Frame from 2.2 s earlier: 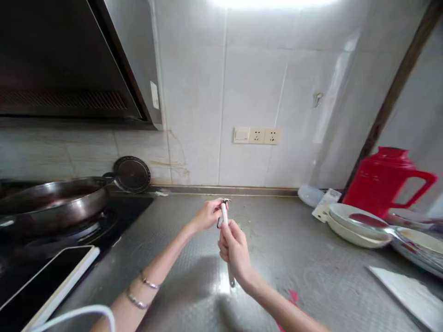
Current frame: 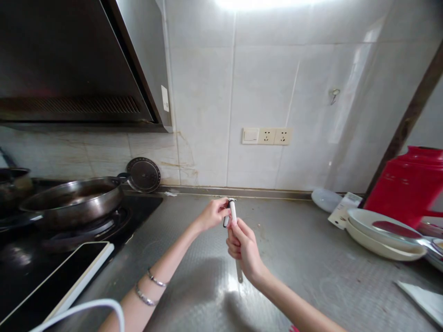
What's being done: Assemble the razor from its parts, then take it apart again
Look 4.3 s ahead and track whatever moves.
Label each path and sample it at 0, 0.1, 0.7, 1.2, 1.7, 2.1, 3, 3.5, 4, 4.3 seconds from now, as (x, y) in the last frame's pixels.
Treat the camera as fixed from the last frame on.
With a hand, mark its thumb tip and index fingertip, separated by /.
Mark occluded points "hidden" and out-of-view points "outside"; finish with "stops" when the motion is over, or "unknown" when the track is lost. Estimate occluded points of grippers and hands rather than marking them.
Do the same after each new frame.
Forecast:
black and silver razor handle: (227, 215) (228, 214) (228, 212) (229, 205) (229, 205) (230, 204) (225, 229) (225, 230) (226, 228) (227, 232)
white toothbrush: (236, 241) (239, 233) (238, 236) (241, 240) (240, 242) (229, 254) (246, 212) stops
left hand: (234, 211)/(232, 212) (234, 211)/(232, 212) (233, 211)/(231, 212) (231, 208)/(232, 209) (231, 207)/(234, 208) (232, 208)/(233, 208) (232, 224)/(228, 225) (233, 226)/(229, 225) (232, 224)/(229, 223) (235, 229)/(231, 225)
right hand: (233, 217)/(232, 226) (235, 215)/(235, 225) (236, 215)/(234, 224) (238, 217)/(236, 226) (235, 220)/(233, 229) (222, 228)/(221, 239) (235, 210)/(243, 220) (234, 209)/(238, 217) stops

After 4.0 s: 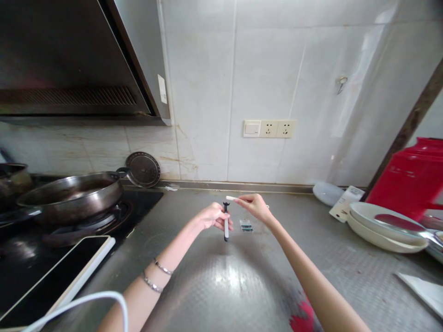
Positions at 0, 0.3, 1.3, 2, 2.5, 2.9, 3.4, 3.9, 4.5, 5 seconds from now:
black and silver razor handle: (226, 222) (228, 226) (226, 226) (228, 225) (228, 225) (228, 224) (227, 225) (226, 221) (213, 204) (215, 207)
white toothbrush: (248, 202) (249, 203) (249, 203) (253, 203) (251, 199) (253, 199) (248, 206) (248, 205) (247, 204) (234, 240)
left hand: (232, 218)/(229, 217) (236, 223)/(232, 219) (235, 223)/(230, 218) (236, 222)/(232, 217) (236, 222)/(232, 217) (235, 222)/(232, 217) (236, 221)/(231, 217) (234, 218)/(230, 214) (223, 200)/(217, 197) (223, 204)/(219, 200)

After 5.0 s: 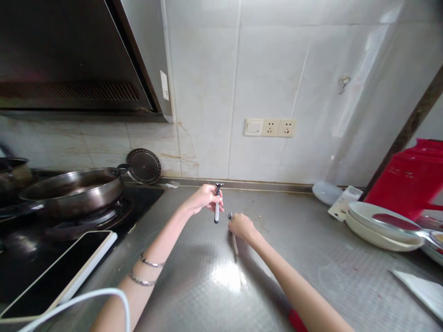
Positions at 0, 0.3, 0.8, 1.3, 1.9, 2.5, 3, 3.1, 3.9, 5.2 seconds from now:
green and black razor blade cartridge: (247, 223) (247, 223) (247, 223) (247, 223) (247, 223) (247, 223) (247, 223) (247, 223) (246, 225) (245, 213)
left hand: (225, 201)/(221, 198) (225, 201)/(221, 198) (226, 203)/(224, 201) stops
right hand: (234, 225)/(232, 223) (234, 226)/(232, 225) (245, 211)/(247, 214) (251, 222)/(247, 223) (250, 224)/(248, 225) (250, 223)/(247, 225) (250, 226)/(247, 226) (249, 226)/(246, 226) (251, 223)/(248, 227) (249, 214)/(246, 216)

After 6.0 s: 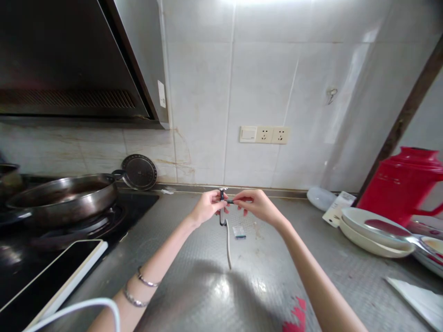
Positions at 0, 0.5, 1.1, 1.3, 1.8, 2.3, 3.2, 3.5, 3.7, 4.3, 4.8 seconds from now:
black and silver razor handle: (221, 207) (220, 205) (222, 204) (227, 206) (231, 211) (232, 212) stops
green and black razor blade cartridge: (233, 202) (232, 200) (239, 188) (238, 190) (233, 194) stops
left hand: (230, 203)/(227, 199) (228, 199)/(225, 198) (231, 201)/(224, 198) (238, 208)/(226, 204) (243, 215)/(232, 210) (243, 215)/(233, 210) (241, 213)/(232, 212) stops
right hand: (235, 202)/(232, 204) (236, 204)/(230, 200) (244, 192)/(240, 188) (242, 194)/(238, 189) (239, 198)/(234, 192) (240, 198)/(234, 192) (241, 200)/(235, 196) (241, 201)/(235, 197) (241, 202)/(236, 199) (240, 201)/(233, 197) (240, 200)/(232, 196)

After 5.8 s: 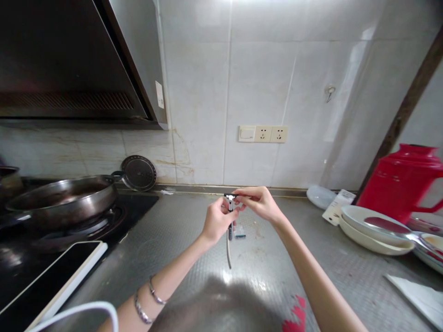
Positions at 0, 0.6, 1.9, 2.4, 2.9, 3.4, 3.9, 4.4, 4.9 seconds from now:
black and silver razor handle: (230, 216) (230, 214) (217, 210) (218, 235) stops
green and black razor blade cartridge: (230, 196) (230, 194) (216, 188) (214, 213) (214, 213) (214, 212) (214, 212) (214, 210) (220, 213)
left hand: (242, 210)/(231, 210) (240, 208)/(231, 210) (223, 196)/(227, 203) unknown
right hand: (238, 199)/(231, 196) (239, 197)/(232, 192) (217, 209)/(222, 219) (220, 234)/(224, 241) (220, 237)/(221, 242) (229, 222)/(232, 231) (263, 226)/(267, 237) (268, 231)/(270, 240) (264, 227)/(264, 232)

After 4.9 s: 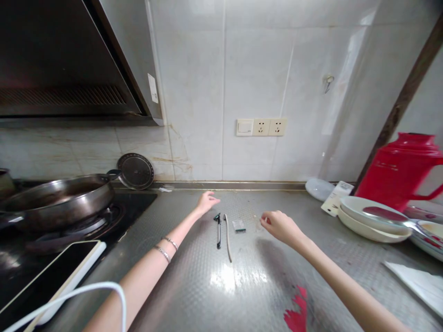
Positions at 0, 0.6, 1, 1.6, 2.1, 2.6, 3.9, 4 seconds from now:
green and black razor blade cartridge: (219, 208) (230, 213) (233, 218) (235, 206) (233, 206) (233, 214) (240, 225) (240, 225)
left hand: (220, 201)/(215, 194) (228, 207)/(235, 207) (232, 213)/(238, 215) (232, 211)/(234, 204) (232, 212)/(231, 215) (232, 214)/(229, 219) (239, 235)/(236, 224) (239, 235)/(236, 225)
right hand: (263, 220)/(264, 225) (241, 206)/(235, 202) (236, 216)/(228, 202) (239, 206)/(235, 199) (236, 208)/(236, 205) (239, 216)/(236, 217) (245, 225)/(243, 226) (245, 224)/(243, 225)

